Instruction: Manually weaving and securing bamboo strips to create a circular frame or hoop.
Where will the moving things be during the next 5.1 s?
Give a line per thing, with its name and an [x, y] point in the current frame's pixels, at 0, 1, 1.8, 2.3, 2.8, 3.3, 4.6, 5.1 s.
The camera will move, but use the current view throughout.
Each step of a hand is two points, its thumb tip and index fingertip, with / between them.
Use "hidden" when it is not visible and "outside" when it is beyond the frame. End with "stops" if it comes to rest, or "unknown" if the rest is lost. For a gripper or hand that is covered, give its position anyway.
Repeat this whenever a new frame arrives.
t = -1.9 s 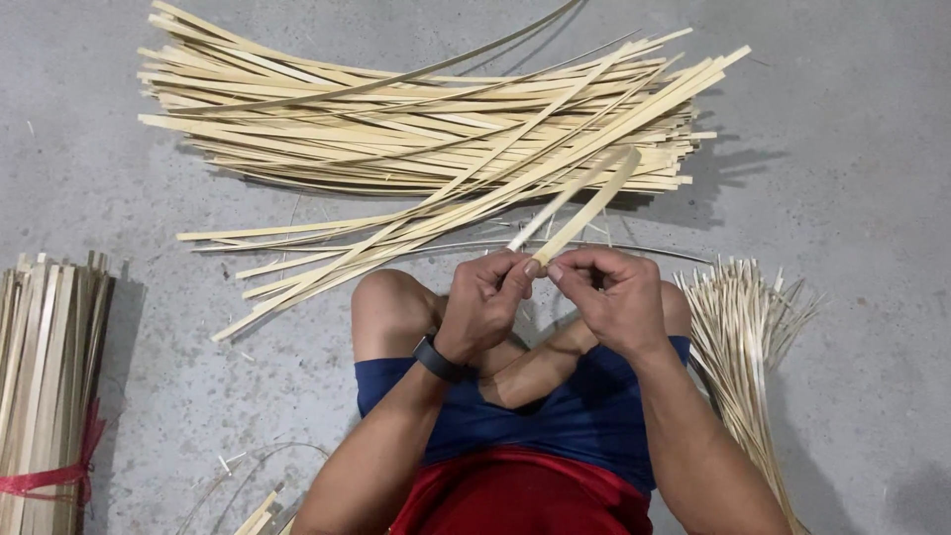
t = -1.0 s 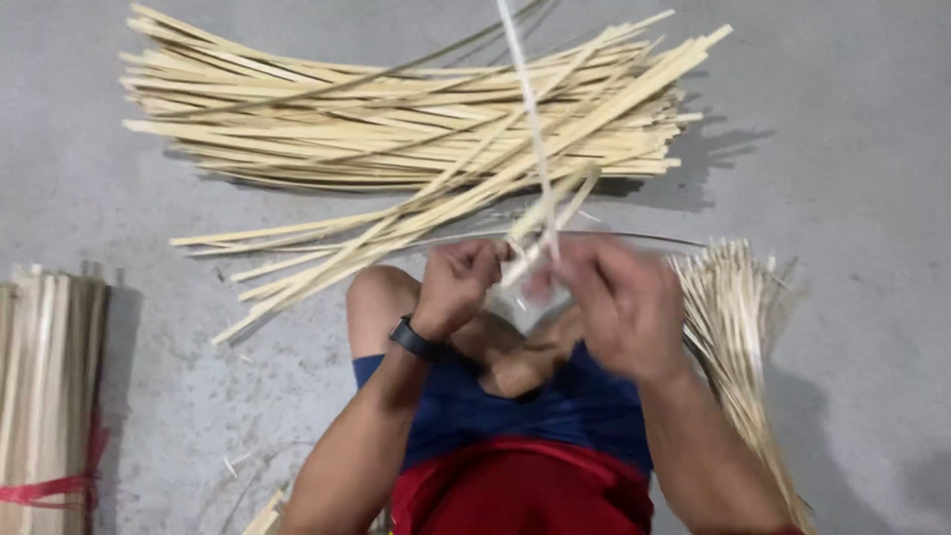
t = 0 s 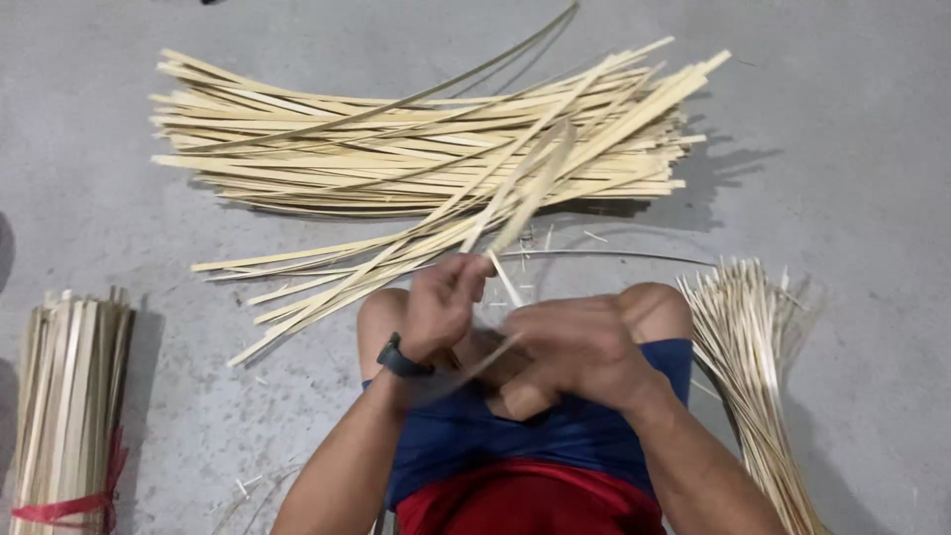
wide bamboo hoop strip: [505, 211] [576, 249] [526, 254] [499, 241] [401, 323] [453, 371] [539, 278] [493, 197]
thin bamboo binding strip: [508, 320] [505, 369] [604, 330] [487, 279] [512, 301] [449, 241] [535, 404] [522, 407]
left hand: [483, 265]/[490, 272] [519, 297]/[535, 296] [494, 293]/[488, 261] [448, 293]/[454, 302] [478, 278]/[484, 281] [492, 277]/[503, 282] [504, 239]/[511, 231] [521, 257]/[521, 264]
right hand: [519, 367]/[514, 330] [561, 287]/[558, 287] [507, 290]/[500, 296] [465, 295]/[458, 297] [543, 324]/[537, 325] [520, 274]/[522, 271] [523, 380]/[533, 393] [526, 481]/[553, 490]

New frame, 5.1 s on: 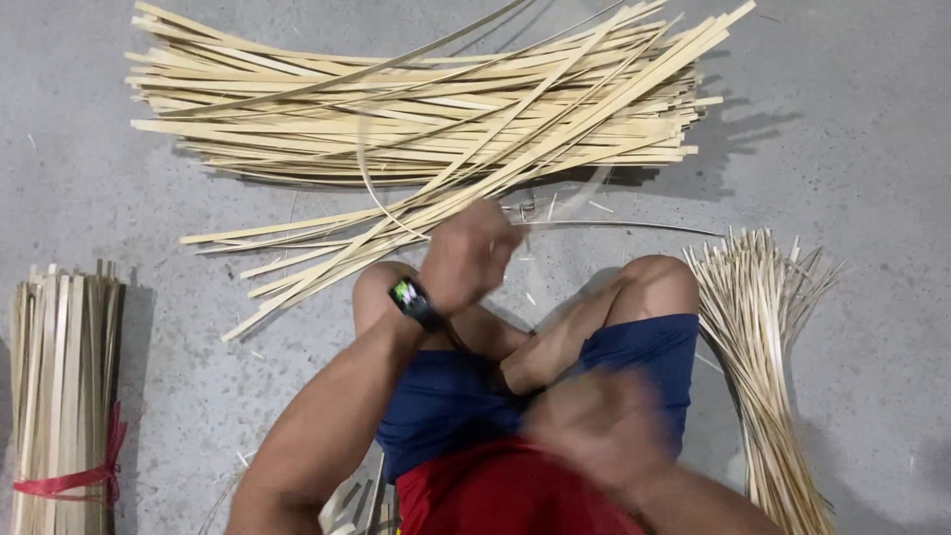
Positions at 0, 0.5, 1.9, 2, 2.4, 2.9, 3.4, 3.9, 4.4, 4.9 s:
wide bamboo hoop strip: [483, 171] [557, 281] [543, 289] [536, 281] [526, 258] [493, 286] hidden hidden hidden hidden
thin bamboo binding strip: [517, 389] hidden [602, 133] [634, 173] [639, 184] [542, 184] [559, 166] [629, 223] [878, 155] [929, 271]
wide bamboo hoop strip: hidden hidden hidden hidden hidden hidden hidden [453, 221] [444, 314] [441, 310]
left hand: [515, 234]/[515, 241] [477, 215]/[487, 211] [440, 210]/[429, 248] [425, 209]/[424, 248] [394, 222]/[411, 247] [366, 252]/[384, 252] [442, 245]/[434, 227] [444, 231]/[441, 227] [427, 325]/[427, 320] [425, 323]/[431, 320]
right hand: [521, 465]/[548, 472] [580, 232]/[598, 186] [616, 188]/[627, 230] [638, 180]/[626, 217] [654, 180]/[613, 201] [568, 208]/[570, 219] [558, 197]/[550, 221] [635, 225]/[613, 255] [818, 181]/[834, 169] [905, 253]/[865, 228]

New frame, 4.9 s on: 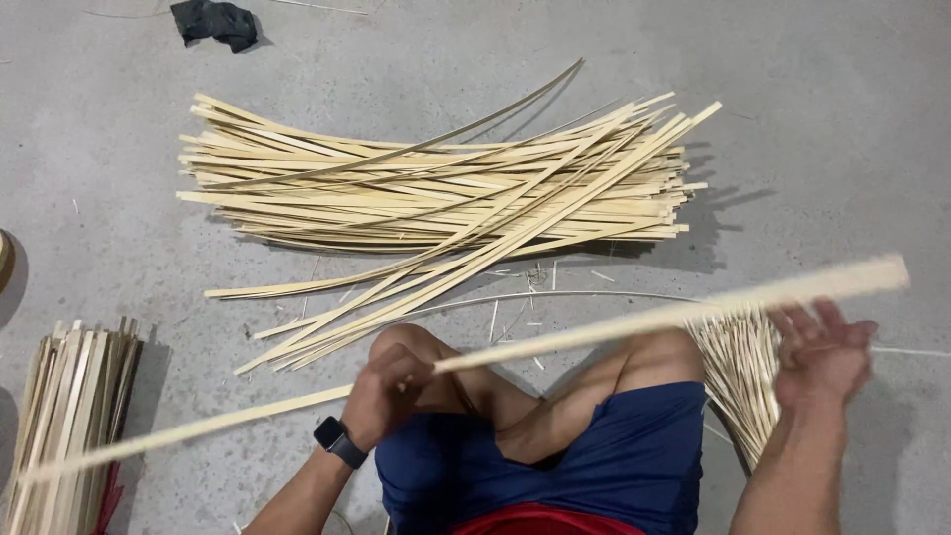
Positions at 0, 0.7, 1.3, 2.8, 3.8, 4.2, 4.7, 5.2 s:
thin bamboo binding strip: [899, 351] [887, 393] [634, 333] [479, 465] [528, 337] [590, 359] [487, 301] [534, 346]
wide bamboo hoop strip: [438, 367] [604, 390] [521, 381] [518, 371] [500, 285] [507, 292] [513, 299] [553, 323]
left hand: [423, 380]/[428, 377] [269, 415]/[274, 411] [389, 280]/[412, 274] [539, 349]/[544, 361] [470, 318]/[485, 323] [480, 325]/[491, 334] [489, 325]/[501, 317] [494, 336]/[506, 334]
right hand: [875, 333]/[837, 307] [925, 349]/[902, 337] [616, 313]/[600, 288] [593, 350]/[559, 348] [516, 343]/[512, 326] [510, 332]/[509, 331] [538, 292]/[541, 275] [580, 337]/[566, 320]

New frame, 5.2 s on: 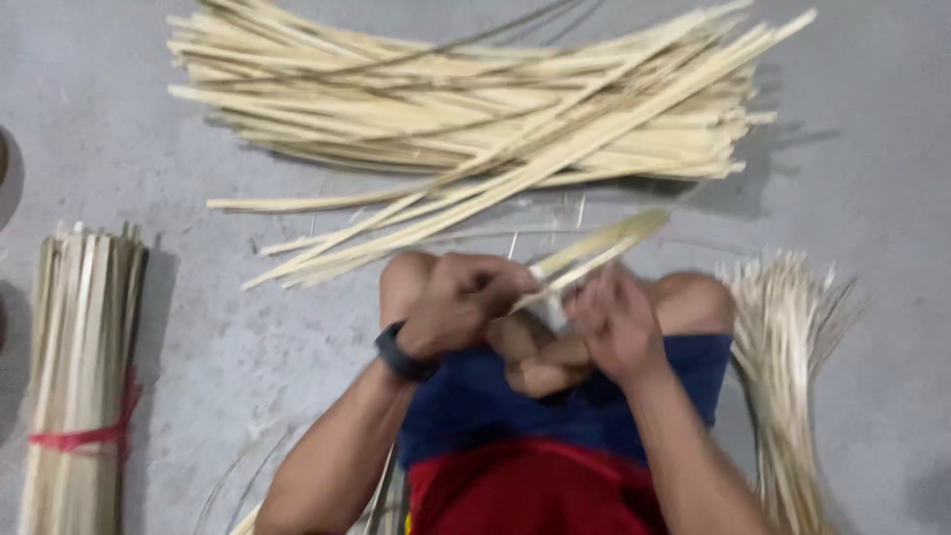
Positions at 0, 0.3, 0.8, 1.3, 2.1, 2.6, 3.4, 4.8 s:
thin bamboo binding strip: [550, 290] [508, 214] [470, 334] [515, 230] [527, 223] [523, 288] [483, 272] [567, 338]
wide bamboo hoop strip: [572, 265] [595, 273] [505, 213] [592, 237] [623, 273] [531, 223] [408, 340] [553, 275]
left hand: [506, 280]/[519, 277] [541, 321]/[557, 318] [505, 295]/[520, 264] [543, 307]/[558, 296] [563, 319]/[577, 316] [486, 265]/[486, 227] [456, 274]/[462, 270] [527, 256]/[538, 234]
right hand: [602, 279]/[586, 260] [493, 222]/[482, 232] [510, 311]/[498, 312] [528, 201]/[510, 213] [504, 245]/[501, 258] [515, 272]/[503, 271] [478, 276]/[471, 268] [543, 259]/[535, 287]

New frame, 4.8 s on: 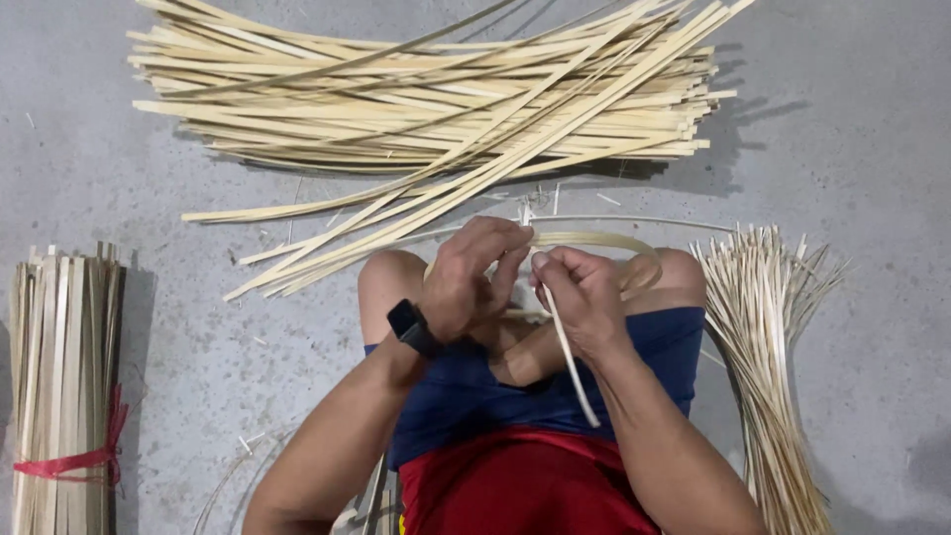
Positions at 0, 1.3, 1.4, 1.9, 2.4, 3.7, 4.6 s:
thin bamboo binding strip: [562, 334] [497, 245] [514, 237] [620, 193] [639, 189] [616, 164] [565, 195]
wide bamboo hoop strip: [547, 272] [566, 271] [544, 283] [578, 344] [584, 334] [525, 214] [495, 292]
left hand: [521, 254]/[531, 232] [470, 220]/[479, 223] [466, 221]/[475, 221] [494, 173]/[538, 280] [497, 166]/[537, 230] [388, 182]/[403, 214] [382, 232]/[402, 250]
right hand: [538, 257]/[531, 285] [550, 232]/[544, 237] [589, 249]/[586, 251] [507, 268]/[552, 243] [520, 244]/[552, 235] [638, 192]/[622, 192] [565, 216]/[570, 227]

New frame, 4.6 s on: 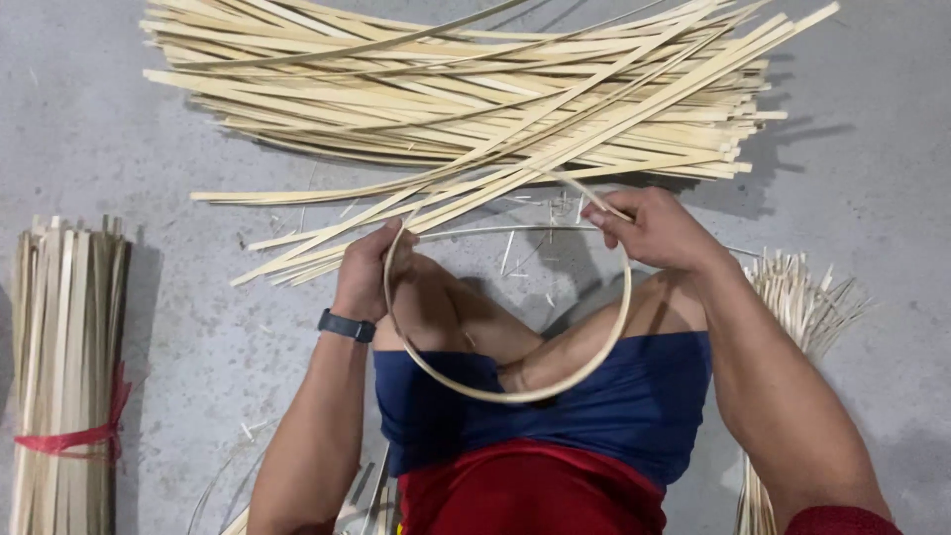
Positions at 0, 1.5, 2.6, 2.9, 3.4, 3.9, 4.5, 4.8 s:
thin bamboo binding strip: [587, 193] [869, 186] [654, 320] [588, 361] [666, 349] [616, 377] [593, 286] [581, 242]
wide bamboo hoop strip: hidden [469, 245] [550, 345] [538, 320] [560, 322] [549, 319] [564, 305] [558, 258]
left hand: [392, 220]/[412, 240] [444, 253]/[445, 250] [446, 227]/[472, 207] [553, 271]/[539, 286] [575, 290]/[569, 299] [577, 291]/[559, 313] [550, 270]/[546, 286] [510, 249]/[524, 258]
right hand: [586, 216]/[588, 227] [833, 154]/[779, 146] [636, 280]/[621, 252] [625, 297]/[554, 286] [614, 301]/[606, 270] [607, 301]/[592, 294] [640, 285]/[629, 277] [608, 282]/[596, 279]

